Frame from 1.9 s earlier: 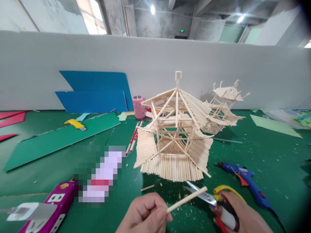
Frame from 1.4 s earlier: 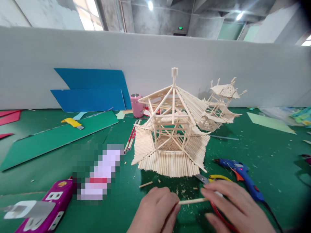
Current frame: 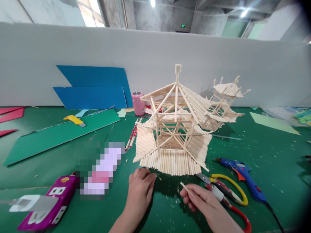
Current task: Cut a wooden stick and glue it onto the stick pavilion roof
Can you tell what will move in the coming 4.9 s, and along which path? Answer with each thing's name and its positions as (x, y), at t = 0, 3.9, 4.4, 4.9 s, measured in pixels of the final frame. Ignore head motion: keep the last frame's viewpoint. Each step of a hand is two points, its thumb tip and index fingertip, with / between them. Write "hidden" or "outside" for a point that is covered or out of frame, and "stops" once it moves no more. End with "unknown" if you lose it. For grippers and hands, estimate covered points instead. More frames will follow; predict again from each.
wooden stick: (186, 189) hidden (158, 127) (159, 127)
blue hot glue gun: (240, 171) (234, 105) (231, 103) (228, 101)
right hand: (187, 190)/(180, 196) (230, 122)/(229, 109) unknown

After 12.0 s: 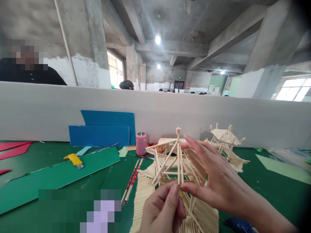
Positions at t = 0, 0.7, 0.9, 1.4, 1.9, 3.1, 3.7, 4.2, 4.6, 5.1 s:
left hand: (182, 184)/(185, 190) (180, 180)/(187, 189) (187, 186)/(188, 186) (191, 182)/(188, 190) (190, 183)/(187, 191) stops
right hand: (185, 182)/(185, 139) (189, 185)/(191, 140) (197, 172)/(193, 142) (193, 173)/(190, 143) (193, 172)/(190, 143) (192, 169)/(186, 139) (192, 168)/(185, 139) (193, 168)/(188, 138) (193, 168)/(189, 137) (196, 165)/(198, 134)

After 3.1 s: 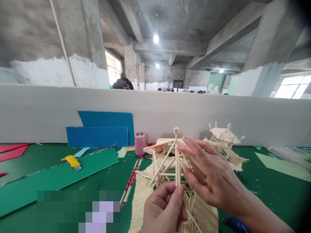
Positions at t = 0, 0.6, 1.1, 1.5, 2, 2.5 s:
right hand: (190, 170)/(184, 140) (190, 169)/(182, 140) (191, 169)/(186, 138) (191, 169)/(186, 138) (194, 166)/(195, 134) (192, 167)/(188, 138)

